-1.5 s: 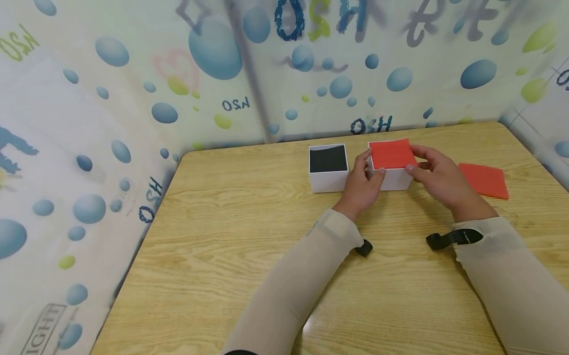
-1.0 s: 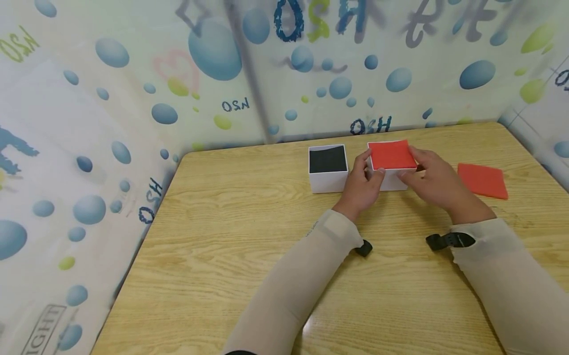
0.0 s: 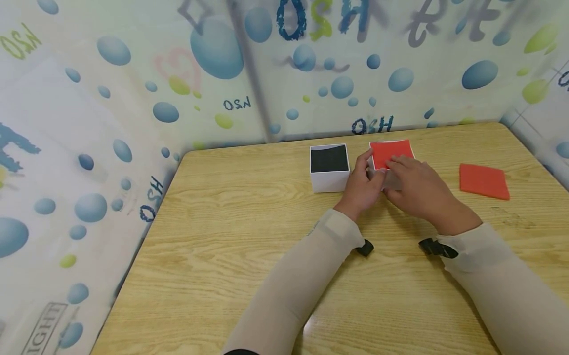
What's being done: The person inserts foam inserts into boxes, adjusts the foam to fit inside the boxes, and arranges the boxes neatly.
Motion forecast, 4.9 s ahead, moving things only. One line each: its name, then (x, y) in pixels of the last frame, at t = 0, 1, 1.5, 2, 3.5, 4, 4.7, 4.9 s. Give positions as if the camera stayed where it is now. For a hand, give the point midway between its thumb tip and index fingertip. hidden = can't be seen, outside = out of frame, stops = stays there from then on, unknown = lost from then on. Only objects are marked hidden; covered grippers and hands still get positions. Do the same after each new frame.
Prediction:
red foam insert: (484, 181) (484, 181) (484, 181) (468, 182) hidden hidden (460, 175) (460, 168)
right hand: (383, 179) (383, 181) (410, 153) (474, 156) unknown

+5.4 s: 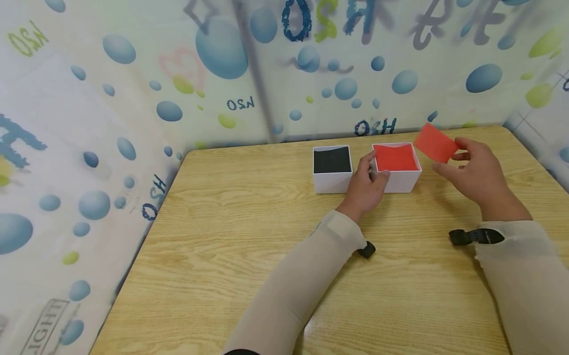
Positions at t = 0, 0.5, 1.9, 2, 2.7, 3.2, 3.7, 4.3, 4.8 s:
red foam insert: (437, 144) (404, 152) (397, 157) stops
right hand: (442, 149) (411, 154) (404, 156) (405, 156) (411, 153) (410, 154) (402, 158) (388, 175) (387, 177)

